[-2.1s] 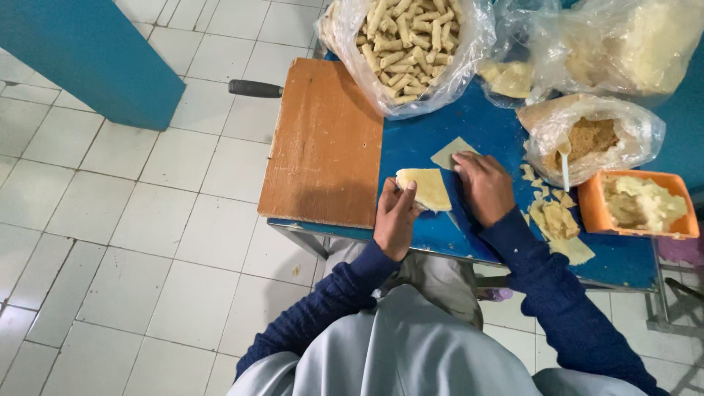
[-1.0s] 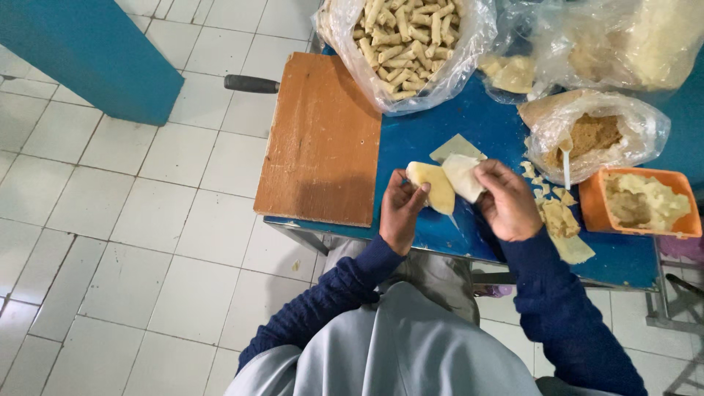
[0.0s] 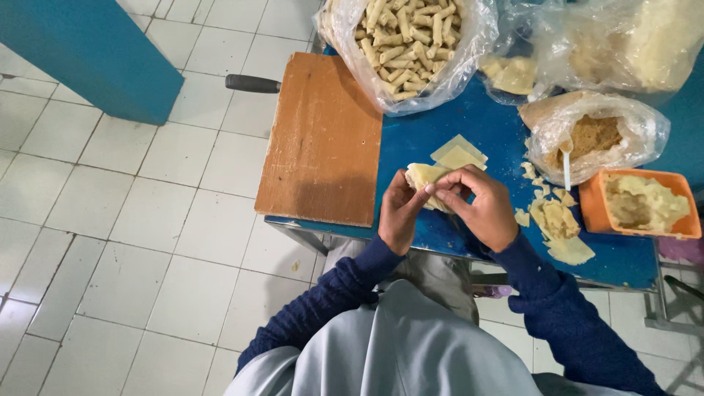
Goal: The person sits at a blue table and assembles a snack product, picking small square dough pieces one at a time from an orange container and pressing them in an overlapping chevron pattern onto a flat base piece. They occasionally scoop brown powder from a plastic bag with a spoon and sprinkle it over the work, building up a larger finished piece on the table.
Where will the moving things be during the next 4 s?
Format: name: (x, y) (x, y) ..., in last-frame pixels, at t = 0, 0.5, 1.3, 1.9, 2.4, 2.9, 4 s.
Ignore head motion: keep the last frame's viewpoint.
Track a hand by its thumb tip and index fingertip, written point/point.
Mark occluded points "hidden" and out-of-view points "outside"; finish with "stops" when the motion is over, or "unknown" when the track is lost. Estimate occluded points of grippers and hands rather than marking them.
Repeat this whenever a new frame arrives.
thin dough wrapper: hidden hidden (445, 203) (448, 196) (468, 156) (459, 165) (459, 165)
left hand: (430, 185)/(424, 181) (429, 187)/(427, 182) (442, 194)/(431, 185) (436, 190)/(431, 188) (413, 182)/(410, 184) stops
right hand: (439, 194)/(442, 187) (439, 194)/(449, 185) (456, 194)/(451, 190) (463, 190)/(458, 189) (484, 156)/(487, 156) (462, 182)/(458, 173) (468, 186)/(462, 179)

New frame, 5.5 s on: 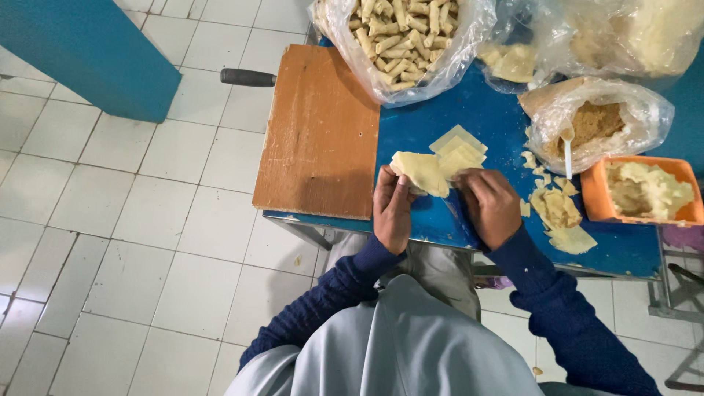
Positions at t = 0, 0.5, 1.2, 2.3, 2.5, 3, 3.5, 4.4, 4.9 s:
stack of pale yellow dough wrappers: (421, 173) (429, 173) (429, 180) (436, 184) (435, 183) (436, 185) (437, 187) (435, 185) (413, 170)
left hand: (403, 175)/(408, 171) (422, 179)/(424, 176) (436, 185)/(427, 178) (440, 189)/(432, 180) (440, 190)/(433, 179) (437, 187)/(433, 182) (441, 190)/(438, 185) (427, 182)/(428, 181) (398, 174)/(399, 171)
right hand: (462, 186)/(460, 180) (439, 189)/(448, 175) (452, 185)/(446, 182) (452, 179)/(448, 181) (451, 184)/(448, 184) (456, 184)/(451, 186) (450, 188)/(448, 189) (474, 187)/(467, 178) (465, 180)/(461, 174)

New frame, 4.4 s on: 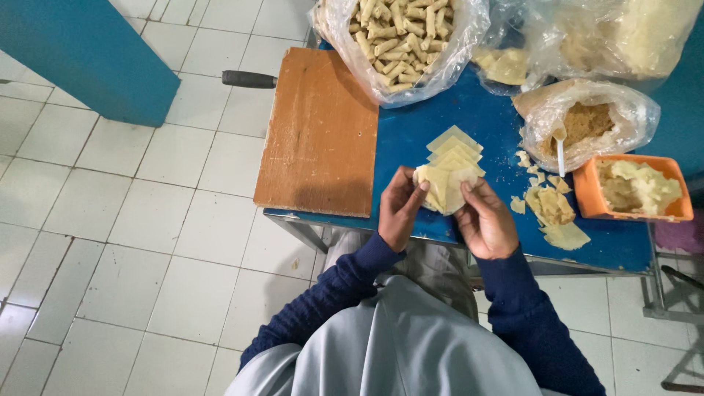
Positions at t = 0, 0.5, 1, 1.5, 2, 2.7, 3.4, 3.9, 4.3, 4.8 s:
stack of pale yellow dough wrappers: (432, 185) (410, 171) (413, 172) (425, 181) (417, 177) (429, 177) (432, 184) (422, 180) (422, 176) (430, 177)
thin dough wrapper: hidden hidden hidden hidden hidden hidden (445, 200) (494, 175) (450, 200) (449, 204)
left hand: (425, 182)/(425, 181) (396, 174)/(397, 171) (402, 175)/(403, 169) (418, 179)/(418, 179) (402, 176)/(405, 178) (416, 175)/(426, 176) (437, 191)/(428, 180) (416, 178)/(411, 173) (413, 179)/(409, 173) (428, 185)/(424, 182)
right hand: (470, 188)/(463, 179) (461, 180)/(458, 174) (445, 204)/(445, 189) (464, 179)/(462, 179) (467, 203)/(460, 194) (438, 185)/(443, 180) (452, 190)/(446, 188) (502, 177)/(501, 173) (464, 220)/(456, 208) (433, 192)/(445, 184)

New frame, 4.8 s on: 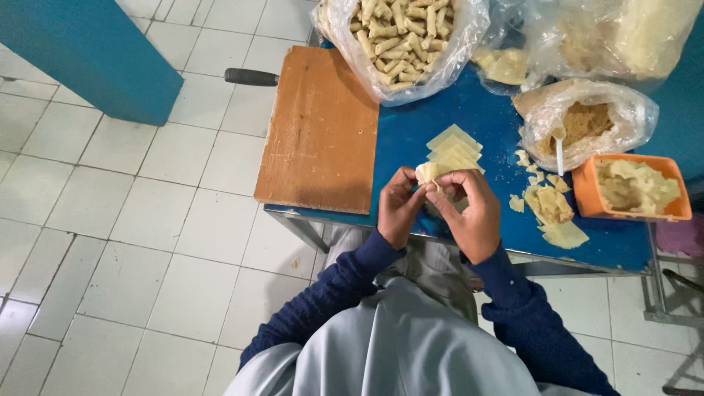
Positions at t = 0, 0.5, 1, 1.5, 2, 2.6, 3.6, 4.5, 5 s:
stack of pale yellow dough wrappers: (430, 176) (429, 178) (421, 174) (421, 174) (431, 177) (433, 189) (349, 166) stops
thin dough wrapper: hidden (470, 184) (463, 202) (455, 203) (450, 218) (450, 218) hidden hidden hidden
thin dough wrapper: hidden hidden hidden hidden hidden (462, 182) (455, 218) (451, 216) (455, 221)
left hand: (428, 184)/(424, 181) (416, 175)/(416, 173) (407, 173)/(405, 172) (409, 174)/(406, 177) (430, 184)/(429, 181) (428, 183)/(417, 177) (436, 245)/(429, 236) (420, 241)/(427, 226) (440, 251)/(449, 217)
right hand: (432, 190)/(445, 182) (496, 182)/(492, 173) (475, 208)/(470, 201) (457, 224)/(450, 215) (441, 197)/(451, 187) (479, 190)/(476, 190) (472, 222)/(473, 220) (463, 236)/(455, 222) (483, 233)/(481, 221)

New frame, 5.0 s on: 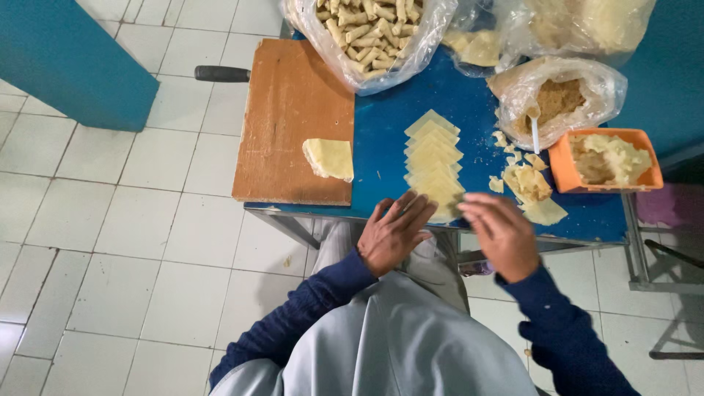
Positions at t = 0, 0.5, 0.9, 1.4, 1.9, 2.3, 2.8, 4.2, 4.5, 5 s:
left hand: (427, 238)/(433, 203) (427, 237)/(434, 205) (427, 236)/(434, 206) (427, 235)/(434, 205) (424, 232)/(425, 197) (425, 230)/(425, 197) (426, 228)/(425, 197) (427, 212)/(424, 173) (425, 210)/(423, 172) (438, 204)/(424, 177)
right hand: (467, 216)/(465, 205) (568, 203)/(604, 179) (556, 191)/(587, 172) (564, 198)/(598, 179) (464, 206)/(441, 185) (473, 210)/(444, 187) (474, 211)/(437, 192) (480, 177)/(447, 156) (480, 193)/(436, 176) (475, 163)/(433, 145)

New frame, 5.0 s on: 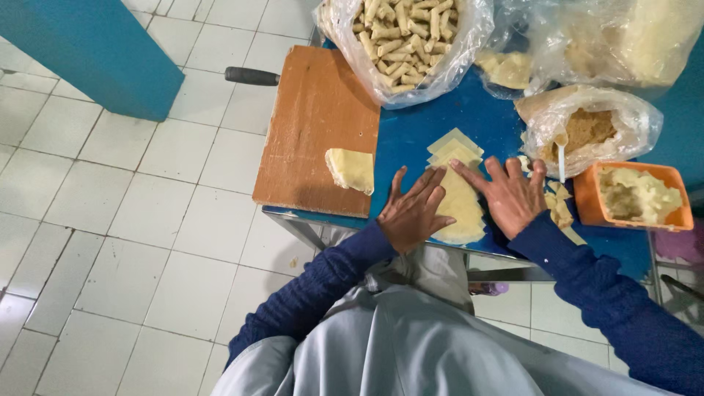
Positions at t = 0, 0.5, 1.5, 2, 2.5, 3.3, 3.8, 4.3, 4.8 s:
white plastic spoon: (561, 155) (561, 155) (561, 155) (561, 155) (561, 155) (561, 150) (585, 153) (573, 157) (571, 150)
left hand: (453, 221)/(440, 193) (453, 213)/(443, 180) (452, 196)/(442, 171) (452, 196)/(443, 172) (452, 197)/(441, 172) (438, 192)/(450, 168) (428, 223)/(439, 197) (427, 228)/(439, 204) (428, 227)/(438, 204)
right hand: (493, 183)/(452, 162) (482, 176)/(448, 152) (492, 146)/(453, 128) (487, 141)/(457, 119) (491, 141)/(460, 124) (555, 165)/(575, 150) (593, 164)/(592, 163) (569, 182)/(574, 169) (575, 154)/(576, 153)

